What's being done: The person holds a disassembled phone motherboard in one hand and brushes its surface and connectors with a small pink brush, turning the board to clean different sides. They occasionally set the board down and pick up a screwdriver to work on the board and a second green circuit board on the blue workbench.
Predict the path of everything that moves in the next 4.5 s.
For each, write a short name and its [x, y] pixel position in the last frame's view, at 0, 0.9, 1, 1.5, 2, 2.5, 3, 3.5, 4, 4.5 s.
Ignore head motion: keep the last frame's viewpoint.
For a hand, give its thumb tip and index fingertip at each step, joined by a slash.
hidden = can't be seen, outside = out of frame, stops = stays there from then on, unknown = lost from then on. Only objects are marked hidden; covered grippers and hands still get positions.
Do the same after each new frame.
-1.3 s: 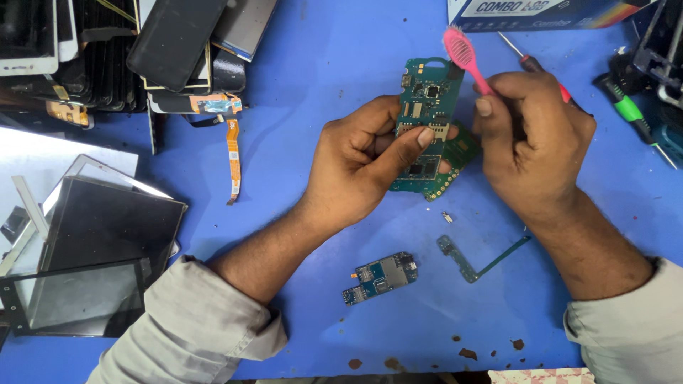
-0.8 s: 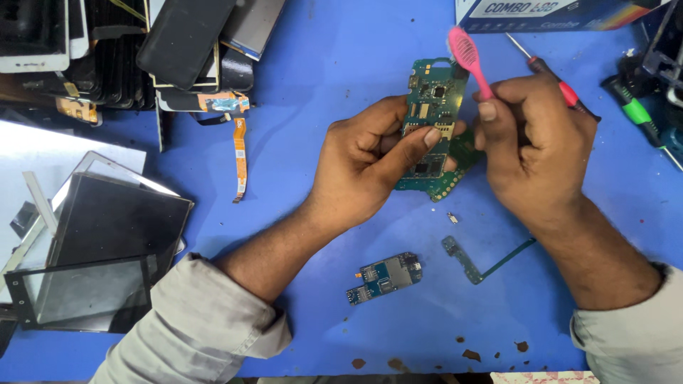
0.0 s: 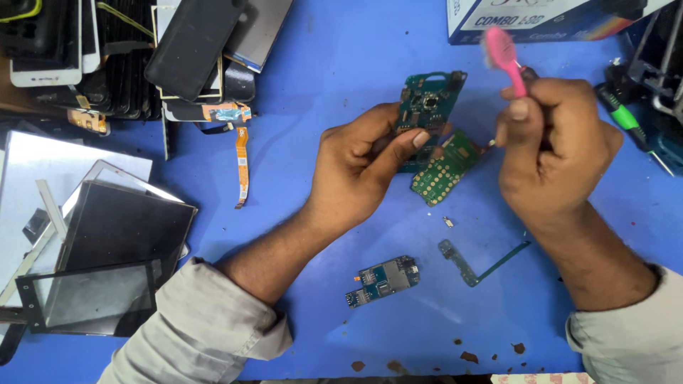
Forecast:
teal phone motherboard: [426, 119] [454, 163] [454, 161] [416, 121] [410, 118] [418, 124] [418, 127] [415, 126] [413, 123] [408, 120]
pink toothbrush: [521, 92] [491, 98] [492, 96] [470, 121] [484, 101] [557, 59] [510, 79] [480, 94] [488, 108] [488, 108]
red and black screwdriver: [531, 77] [531, 77] [531, 77] [531, 77] [531, 77] [531, 77] [531, 77] [531, 77] [531, 77] [540, 106]
left hand: [419, 135]/[429, 117] [422, 160]/[450, 144] [424, 156]/[447, 142] [416, 129]/[426, 116] [413, 126]/[428, 115] [418, 131]/[436, 122] [418, 131]/[436, 123] [417, 130]/[430, 121] [413, 123]/[423, 120] [413, 119]/[421, 109]
right hand: [513, 95]/[517, 104] [496, 96]/[500, 99] [497, 95]/[501, 98] [479, 118]/[483, 113] [489, 101]/[497, 101] [548, 61]/[546, 77] [499, 85]/[511, 76] [473, 103]/[482, 90] [571, 66]/[570, 58] [555, 74]/[559, 70]

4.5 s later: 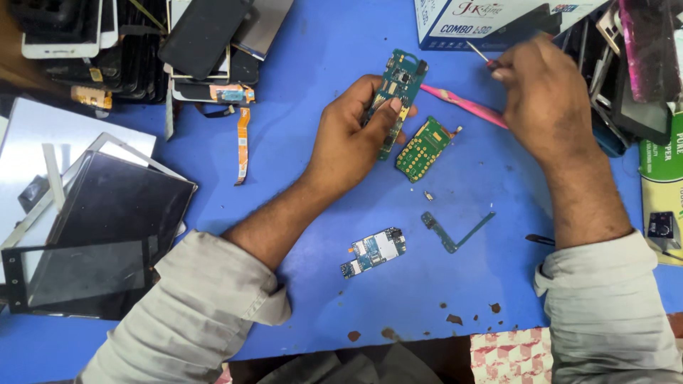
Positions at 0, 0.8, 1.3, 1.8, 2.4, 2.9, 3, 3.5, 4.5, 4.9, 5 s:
teal phone motherboard: [392, 103] [394, 98] [392, 95] [394, 81] [372, 73] [367, 74] [366, 76] [378, 86] [378, 92] stops
red and black screwdriver: [499, 68] [513, 69] [523, 70] [445, 145] [429, 153] [446, 142] [443, 148] [461, 140] [477, 122] [473, 126] [483, 117]
left hand: [397, 101]/[402, 95] [368, 78]/[404, 87] [362, 73]/[403, 88] [386, 83]/[402, 77] [375, 74]/[383, 64] [375, 78]/[391, 85] [375, 82]/[390, 89] [380, 93]/[395, 92] [395, 100]/[392, 92] [393, 104]/[386, 103] [392, 104]/[385, 103]
right hand: [504, 71]/[507, 67] [478, 83]/[467, 57] [548, 71]/[527, 70] [438, 140]/[450, 120] [411, 147]/[419, 126] [425, 144]/[434, 118] [421, 147]/[429, 120] [434, 142]/[442, 118] [444, 131]/[454, 110] [448, 130]/[456, 108] [451, 124]/[460, 102]

